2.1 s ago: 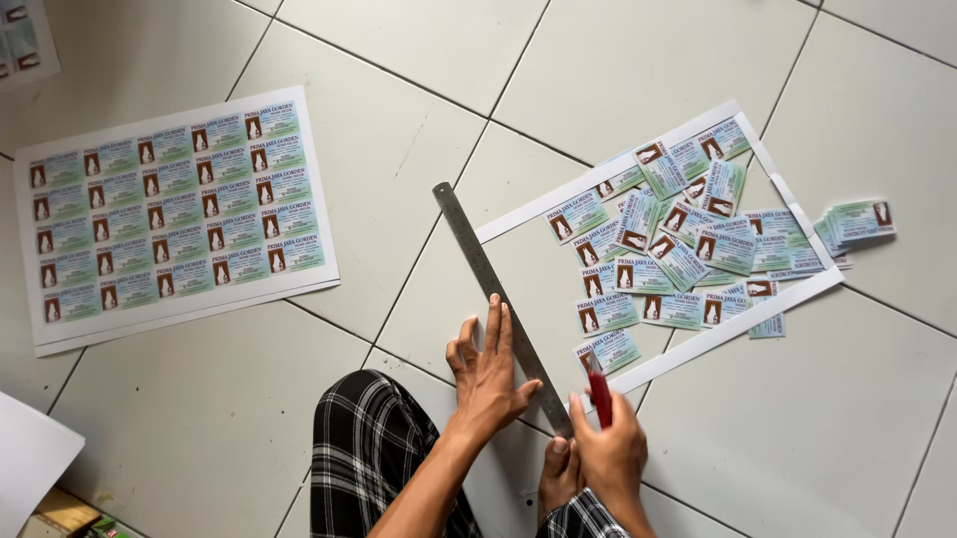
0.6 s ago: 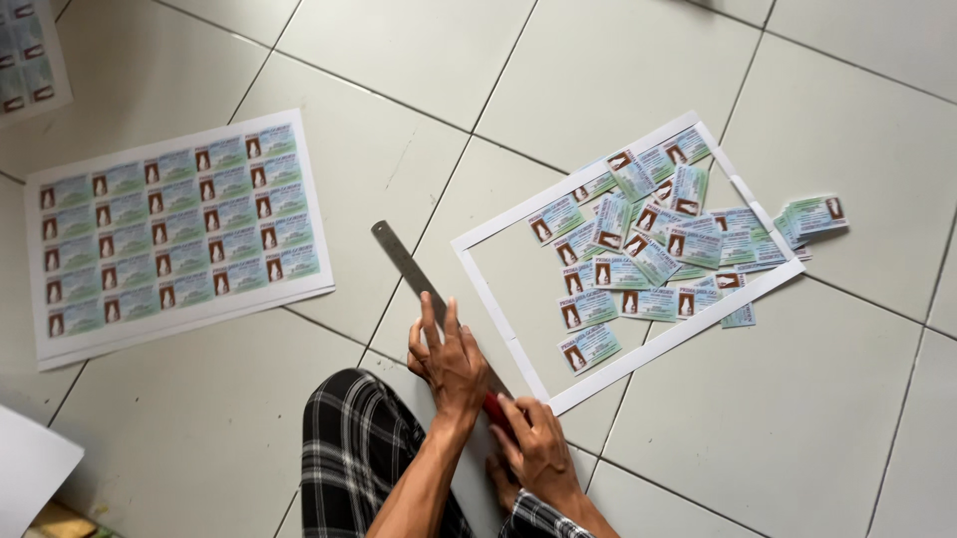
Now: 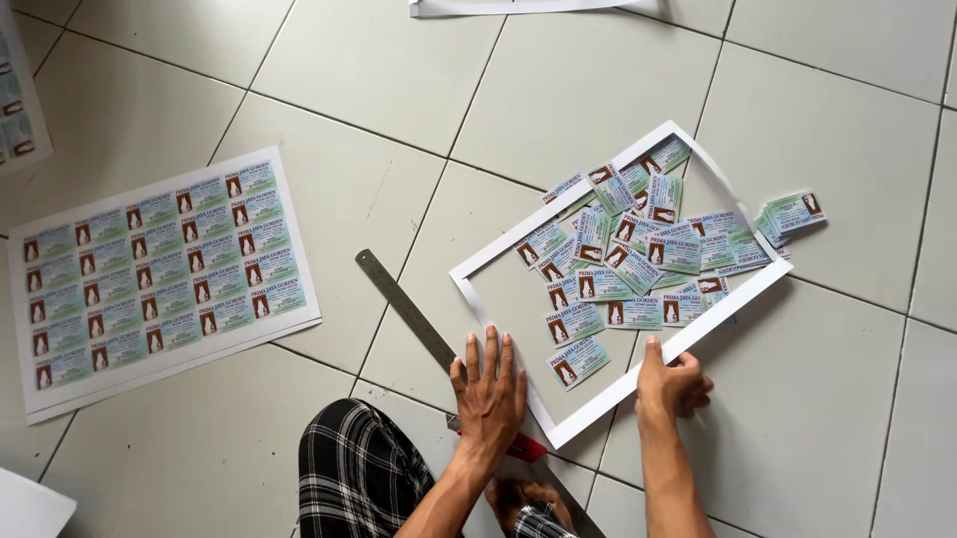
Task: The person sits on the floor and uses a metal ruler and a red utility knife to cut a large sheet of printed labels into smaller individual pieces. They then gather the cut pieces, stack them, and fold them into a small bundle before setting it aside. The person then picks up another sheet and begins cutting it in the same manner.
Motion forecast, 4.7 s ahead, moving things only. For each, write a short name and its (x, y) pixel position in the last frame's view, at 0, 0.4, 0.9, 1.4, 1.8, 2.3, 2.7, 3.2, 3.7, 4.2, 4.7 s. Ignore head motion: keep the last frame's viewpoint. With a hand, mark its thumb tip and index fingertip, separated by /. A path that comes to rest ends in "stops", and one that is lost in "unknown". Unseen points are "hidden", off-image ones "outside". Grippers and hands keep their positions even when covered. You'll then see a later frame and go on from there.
white paper border offcut: (616, 284) (553, 281) (544, 405) (484, 405) (497, 374) (440, 256) hidden hidden hidden hidden hidden
bunch of cut labels: (628, 262) (628, 262) (628, 262) (628, 262) (628, 262) (628, 262) (628, 262) (628, 262) (612, 277) (602, 270) (581, 285)
left hand: (522, 372)/(505, 335) (511, 368)/(486, 321) (389, 535)/(431, 393) (439, 461)/(445, 449) (516, 461)/(501, 446) (463, 419)/(385, 379) (432, 407)/(371, 377) (520, 415)/(494, 370) (581, 388)/(568, 328) (559, 374)/(541, 317) (564, 378)/(540, 313)
right hand: (653, 337)/(667, 358) (546, 376)/(530, 371) (570, 401)/(540, 375) (509, 427)/(497, 392) (503, 391)/(510, 386) (463, 237)/(478, 247) (536, 1)/outside (636, 310)/(695, 275) (609, 320)/(649, 281) (646, 265)/(690, 228) (635, 231)/(684, 204)

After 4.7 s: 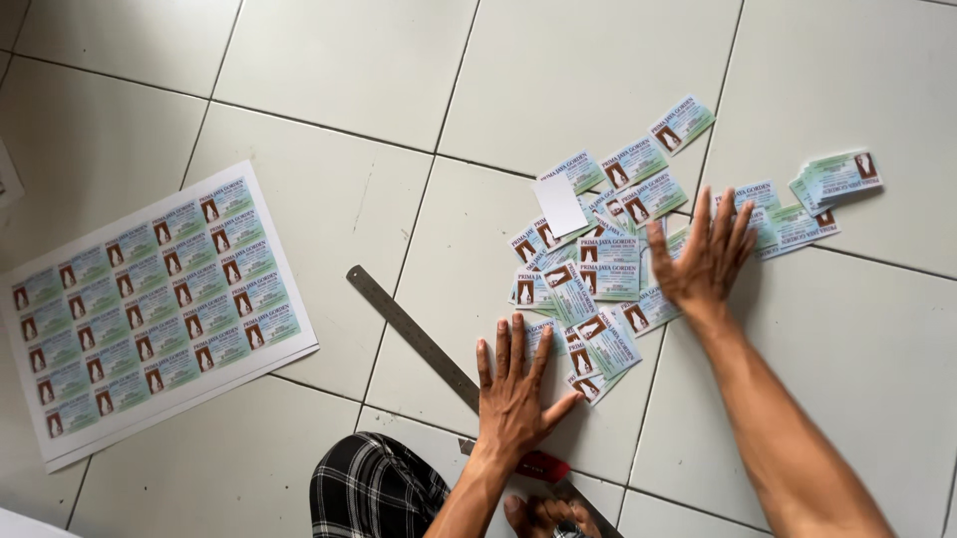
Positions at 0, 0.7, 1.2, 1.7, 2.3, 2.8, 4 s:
bunch of cut labels: (595, 284) (575, 293) (580, 303) (515, 359) (523, 430) (505, 416) (500, 420)
left hand: (581, 395)/(549, 328) (538, 342)/(513, 294) (517, 353)/(487, 302) (499, 371)/(528, 369) (497, 395)/(544, 393) (468, 386)/(514, 370) (499, 395)/(515, 378)
right hand: (653, 227)/(710, 185) (544, 252)/(563, 189) (508, 295)/(535, 280) (508, 388)/(514, 378) (548, 464)/(554, 399) (592, 401)/(613, 385) (583, 416)/(584, 369)

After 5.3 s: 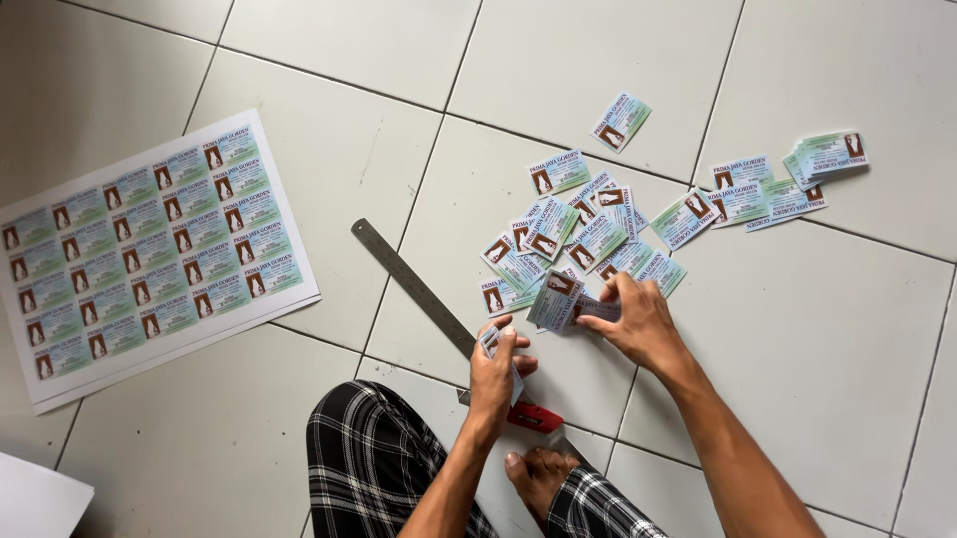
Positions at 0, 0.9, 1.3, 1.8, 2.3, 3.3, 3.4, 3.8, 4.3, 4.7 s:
bunch of cut labels: (499, 356) (493, 352) (495, 345) (503, 346) (474, 337) (458, 353) (457, 352) (460, 351) (471, 336) (481, 327)
left hand: (510, 328)/(508, 317) (501, 331)/(489, 303) (506, 328)/(503, 309) (514, 329)/(508, 313) (484, 330)/(468, 294) (454, 339)/(430, 310) (453, 339)/(431, 310) (457, 338)/(437, 311) (483, 313)/(475, 292) (488, 326)/(476, 275)
right hand: (586, 322)/(609, 303) (550, 321)/(608, 311) (537, 330)/(574, 314) (553, 325)/(560, 320) (541, 355)/(543, 309) (481, 321)/(479, 283) (494, 329)/(475, 310) (488, 340)/(503, 302) (477, 324)/(475, 319) (520, 287)/(554, 253)

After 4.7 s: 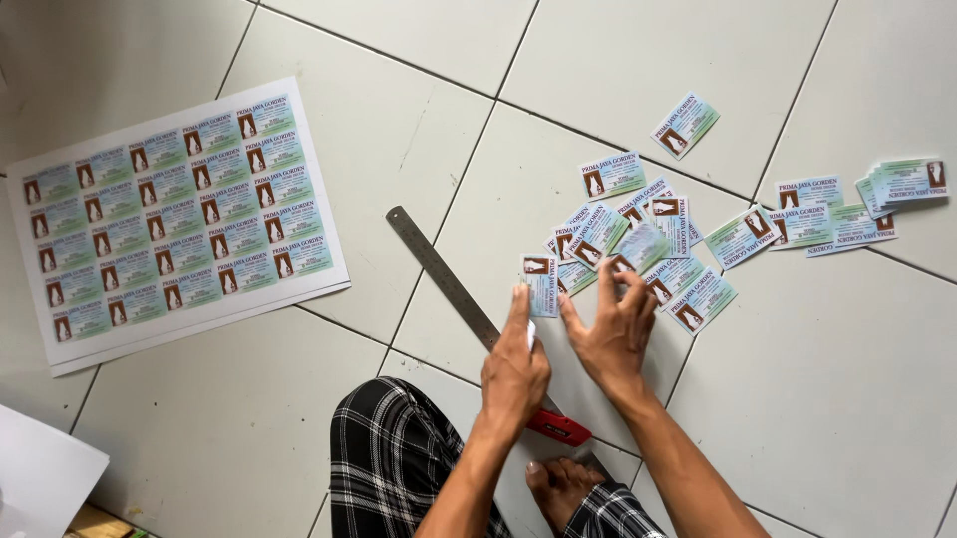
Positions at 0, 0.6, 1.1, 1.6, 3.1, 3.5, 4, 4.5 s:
bunch of cut labels: (526, 341) (542, 370) (533, 367) (538, 407) (539, 373) (525, 388) (578, 418) (573, 401)
left hand: (535, 341)/(524, 284) (548, 396)/(526, 322) (552, 371)/(526, 332) (550, 399)/(524, 362) (553, 374)/(543, 323) (521, 331)/(532, 335) (592, 359)/(625, 395) (605, 380)/(602, 368)
right hand: (564, 297)/(603, 264) (543, 353)/(566, 291) (554, 378)/(586, 347) (551, 381)/(595, 350) (588, 365)/(613, 344) (582, 373)/(595, 364) (588, 408)/(587, 391) (676, 330)/(733, 296)

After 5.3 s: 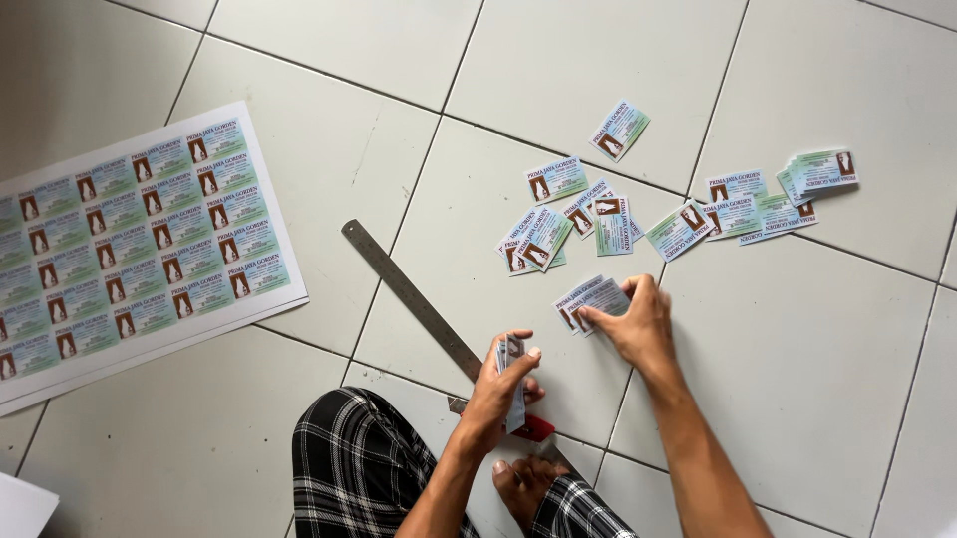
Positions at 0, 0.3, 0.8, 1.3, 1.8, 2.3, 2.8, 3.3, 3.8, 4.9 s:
bunch of cut labels: (511, 374) (496, 359) (494, 355) (478, 356) (475, 348) (481, 346) (482, 350) (503, 339) (493, 360) (495, 350)
left hand: (537, 352)/(531, 337) (545, 351)/(503, 324) (524, 350)/(489, 304) (485, 327)/(474, 307) (489, 314)/(454, 298) (502, 331)/(499, 320) (500, 323)/(494, 318) (505, 320)/(510, 293) (498, 313)/(495, 341) (502, 322)/(489, 294)
right hand: (579, 311)/(624, 295) (578, 323)/(577, 319) (516, 352)/(494, 358) (550, 268)/(518, 219) (522, 303)/(526, 285) (555, 286)/(556, 256) (546, 262)/(584, 246) (507, 347)/(504, 326) (528, 265)/(576, 227) (652, 245)/(712, 218)

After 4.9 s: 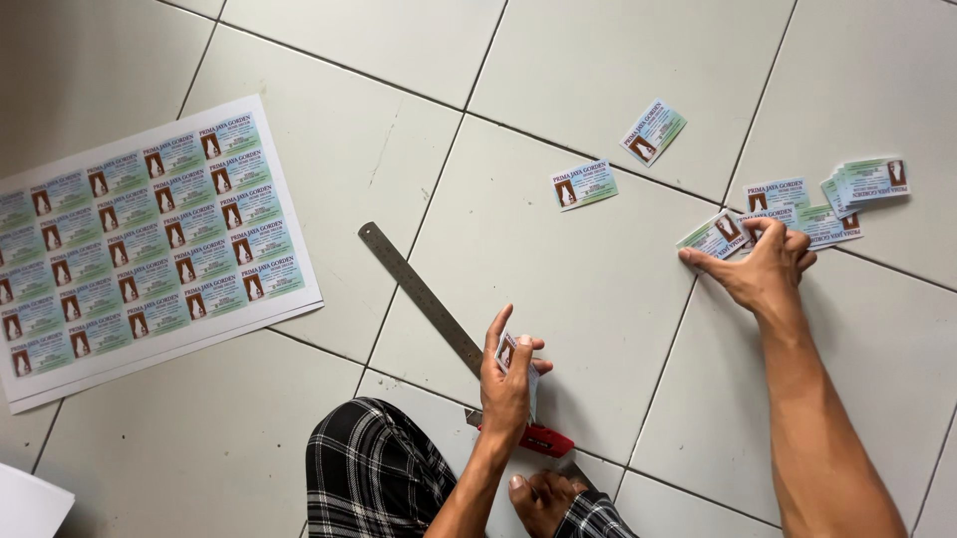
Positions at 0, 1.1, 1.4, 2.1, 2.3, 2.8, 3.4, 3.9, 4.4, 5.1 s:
bunch of cut labels: (516, 366) (525, 359) (532, 360) (502, 337) (507, 346) (513, 348) (546, 366) (542, 366) (548, 359) (552, 348)
blue-green printed label: (653, 133) (653, 133) (653, 133) (653, 133) (653, 133) (637, 169) hidden hidden hidden hidden
blue-green printed label: (583, 184) (583, 184) (583, 184) (527, 297) hidden hidden hidden hidden hidden hidden
left hand: (525, 338)/(510, 305) (557, 340)/(531, 305) (541, 339)/(526, 298) (513, 309)/(488, 285) (499, 311)/(496, 289) (516, 310)/(518, 294) (553, 347)/(534, 304) (555, 354)/(553, 310) (563, 333)/(557, 304) (560, 335)/(543, 294)
right hand: (684, 257)/(751, 230) (581, 334)/(588, 318) (556, 350)/(562, 310) (546, 293)/(547, 269) (551, 298)/(549, 292) (612, 191)/(660, 154) (635, 331)/(636, 324) (777, 222)/(879, 203) (613, 310)/(673, 282) (573, 349)/(569, 359)

